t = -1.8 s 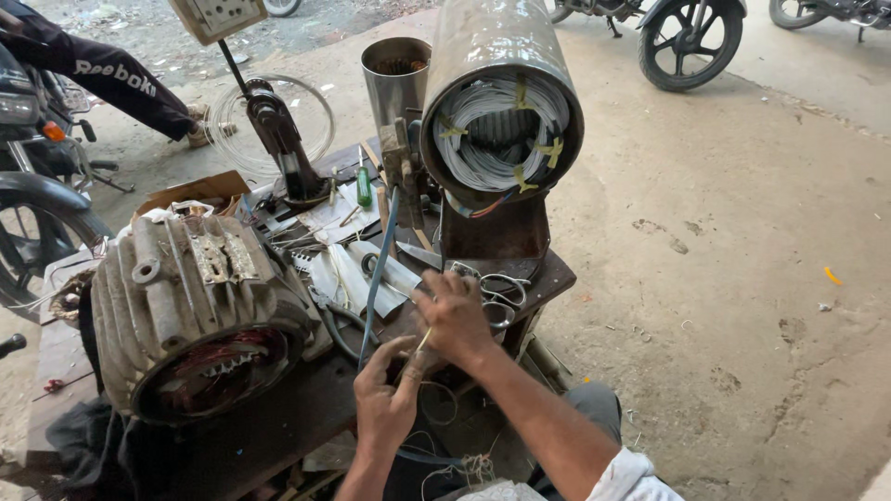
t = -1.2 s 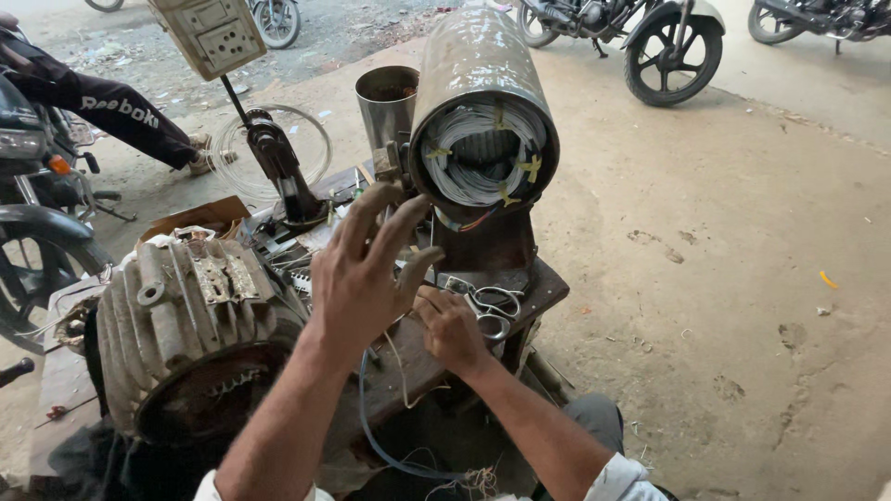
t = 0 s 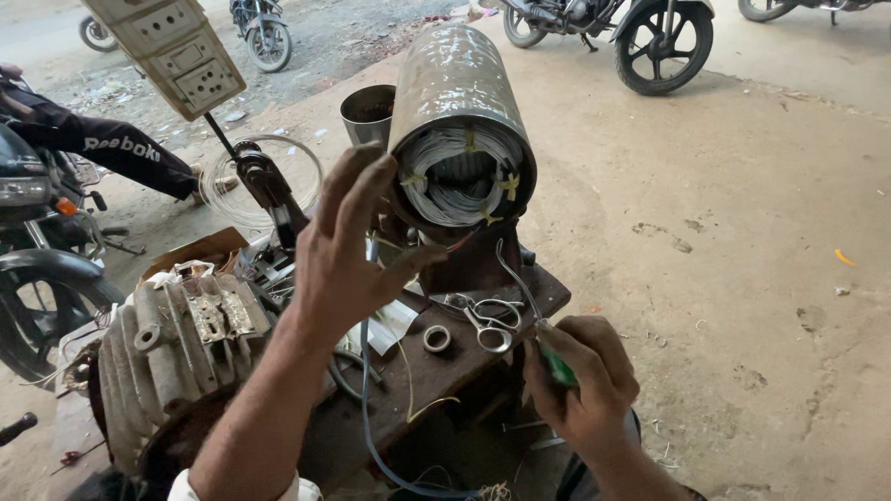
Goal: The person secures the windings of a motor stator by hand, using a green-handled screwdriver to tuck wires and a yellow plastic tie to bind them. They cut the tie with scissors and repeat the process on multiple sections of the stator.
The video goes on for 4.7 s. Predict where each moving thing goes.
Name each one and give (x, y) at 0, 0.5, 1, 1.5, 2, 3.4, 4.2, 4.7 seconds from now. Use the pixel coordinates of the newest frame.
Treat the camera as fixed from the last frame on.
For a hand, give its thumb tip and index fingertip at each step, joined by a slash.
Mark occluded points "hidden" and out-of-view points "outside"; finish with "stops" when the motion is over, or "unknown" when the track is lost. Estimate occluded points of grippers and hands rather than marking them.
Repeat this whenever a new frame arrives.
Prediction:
yellow plastic tie: (411, 387) (439, 380) (465, 397) (438, 399) (414, 400) (392, 403) (378, 350) (314, 331)
green-handled screwdriver with bent shaft: (543, 334) (532, 307) (529, 305) (510, 274) (466, 293) (469, 284) (463, 257) (455, 268)
left hand: (439, 252)/(389, 164) (451, 264)/(438, 230) (505, 306)/(499, 260) (497, 291)/(477, 236) (472, 311)/(453, 243) (445, 314)/(441, 246) (378, 302)/(355, 285) (383, 203)/(342, 116)
right hand: (527, 343)/(545, 327) (524, 322)/(535, 308) (526, 312)/(533, 297) (507, 276)/(515, 257) (473, 295)/(474, 280) (475, 282)/(470, 274) (478, 267)/(484, 259) (458, 280)/(466, 249)

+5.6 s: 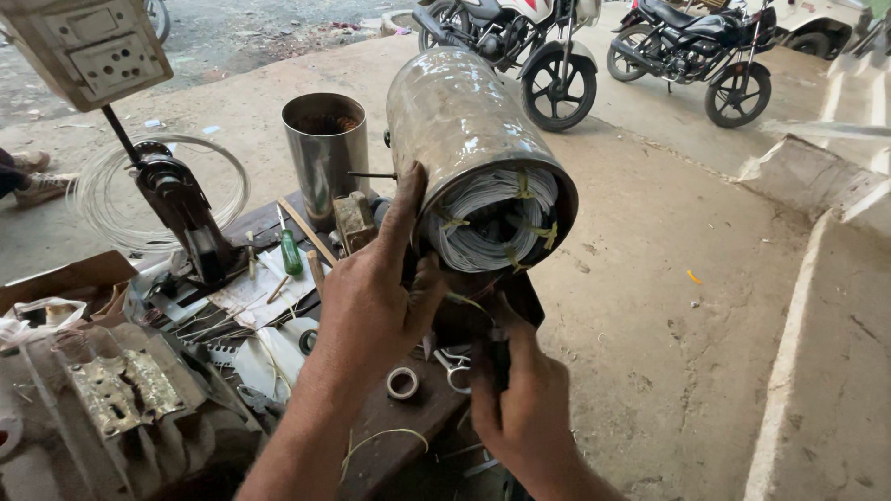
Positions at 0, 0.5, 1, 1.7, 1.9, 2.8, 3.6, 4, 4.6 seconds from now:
yellow plastic tie: (365, 441) (468, 425) (510, 422) (508, 413) (557, 452) outside (579, 490) (565, 480) outside
green-handled screwdriver with bent shaft: (497, 341) hidden hidden (577, 368) (557, 354) (567, 349) stops
left hand: (425, 270)/(406, 172) (528, 286)/(510, 218) (562, 258)/(534, 221) (557, 254)/(535, 225) (531, 315)/(544, 256) (517, 410)/(529, 392) outside/(553, 472) outside/(567, 478) outside
right hand: (482, 351)/(499, 296) (489, 361)/(510, 325) (541, 371)/(566, 312) (539, 362)/(564, 309) (521, 369)/(555, 308) outside (641, 473)/(617, 491) (579, 427)/(563, 415) outside/(586, 485)

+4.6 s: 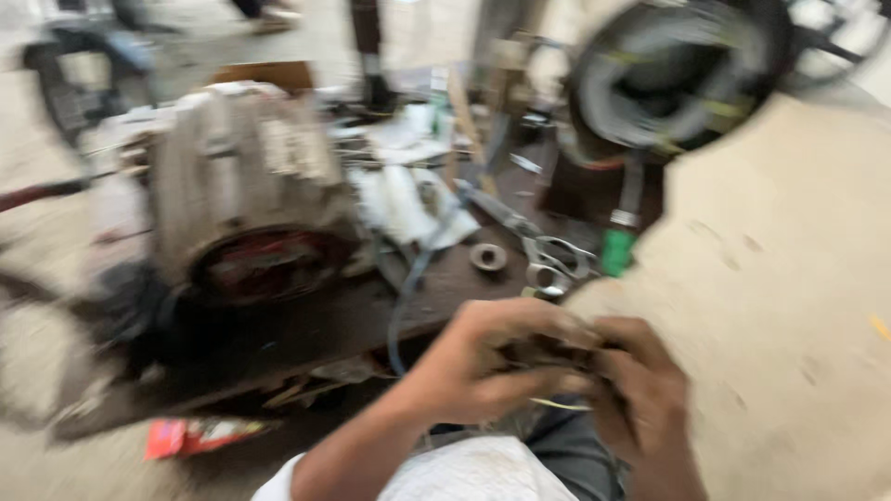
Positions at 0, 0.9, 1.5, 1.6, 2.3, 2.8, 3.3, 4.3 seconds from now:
yellow plastic tie: (560, 405) (563, 405) (576, 376) (579, 372) (588, 305) (710, 172) (698, 120) (718, 115)
green-handled screwdriver with bent shaft: (622, 223) (622, 223) (622, 223) (622, 223) (622, 223) (622, 223) (622, 223) (648, 207)
left hand: (569, 381)/(579, 348) (585, 344)/(579, 318) (592, 323)/(575, 265) (591, 332)/(564, 241) (558, 284)/(530, 238) (565, 185)/(563, 158) (593, 217)/(601, 193) (624, 243)/(652, 215)
right hand: (581, 367)/(588, 351) (591, 341)/(593, 337) (620, 321)/(624, 318) (626, 322)/(630, 321) (608, 333)/(621, 325) (751, 210)/(760, 218) (715, 124)/(738, 122) (673, 98)/(707, 96)

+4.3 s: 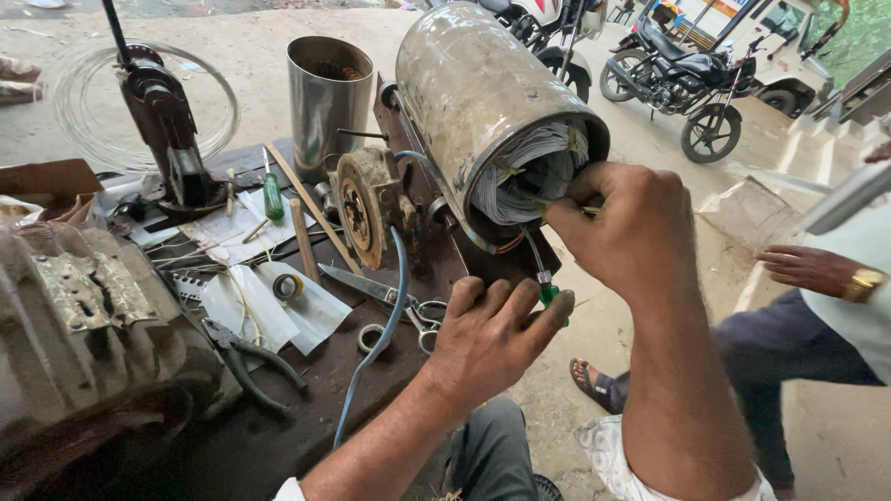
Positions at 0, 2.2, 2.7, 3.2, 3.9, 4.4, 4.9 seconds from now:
yellow plastic tie: (588, 212) hidden hidden (590, 422) (551, 215) (576, 286) (569, 290)

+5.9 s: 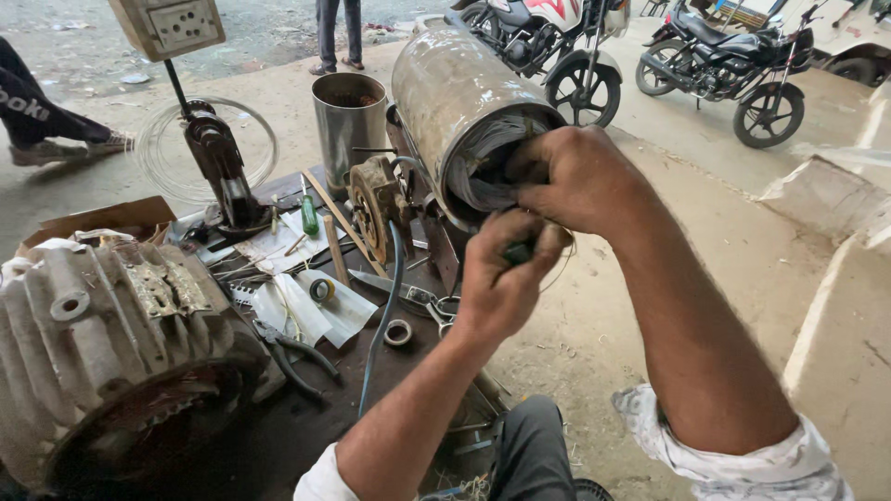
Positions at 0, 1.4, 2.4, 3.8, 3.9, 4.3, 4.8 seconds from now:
yellow plastic tie: (568, 257) (588, 224) (567, 204) (543, 260) (539, 259) (533, 240) (520, 273)
green-handled screwdriver with bent shaft: (517, 252) (390, 321) hidden (384, 322) stops
left hand: (559, 229)/(561, 235) (418, 339)/(402, 305) (512, 239)/(502, 221) (524, 267)/(511, 226) (522, 269)/(511, 222) (519, 277)/(520, 226) (501, 376)/(499, 324)
right hand: (524, 198)/(516, 170) (610, 223)/(621, 192) (544, 240)/(539, 224) (555, 232)/(572, 210) (548, 237)/(564, 213) (546, 250)/(549, 231) (524, 237)/(525, 235)

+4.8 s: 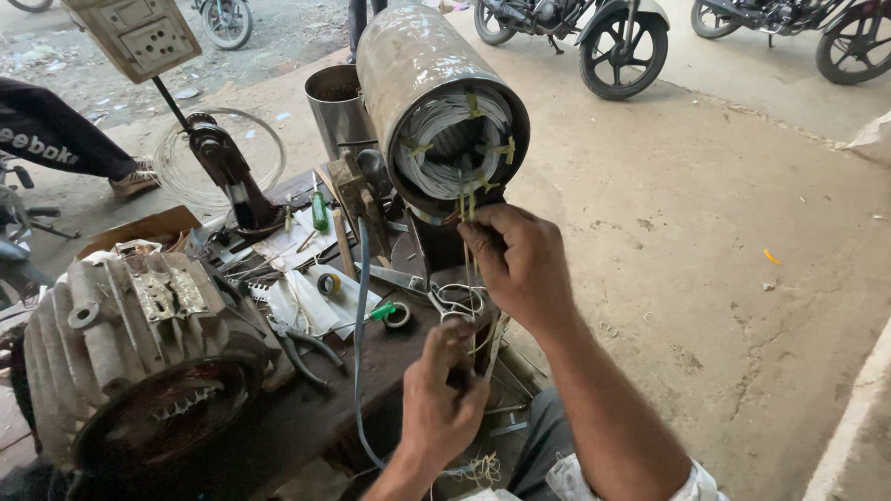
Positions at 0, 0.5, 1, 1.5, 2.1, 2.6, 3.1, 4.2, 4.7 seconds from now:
yellow plastic tie: (469, 264) (446, 246) (448, 216) (456, 233) (477, 179) (458, 232) (460, 248) (484, 216) (478, 231)
left hand: (461, 372)/(455, 318) (412, 342)/(434, 340) (402, 299)/(422, 306) (478, 324)/(478, 321) (519, 28)/(514, 68) (433, 307)/(461, 312) (463, 337)/(480, 332) (513, 39)/(523, 78) (440, 252)/(469, 257)
right hand: (463, 227)/(468, 224) (466, 299)/(471, 295) (488, 230)/(472, 248) (493, 211)/(483, 231) (444, 273)/(451, 280) (475, 239)/(476, 261) (495, 227)/(491, 253) (454, 294)/(465, 312) (478, 250)/(506, 250)

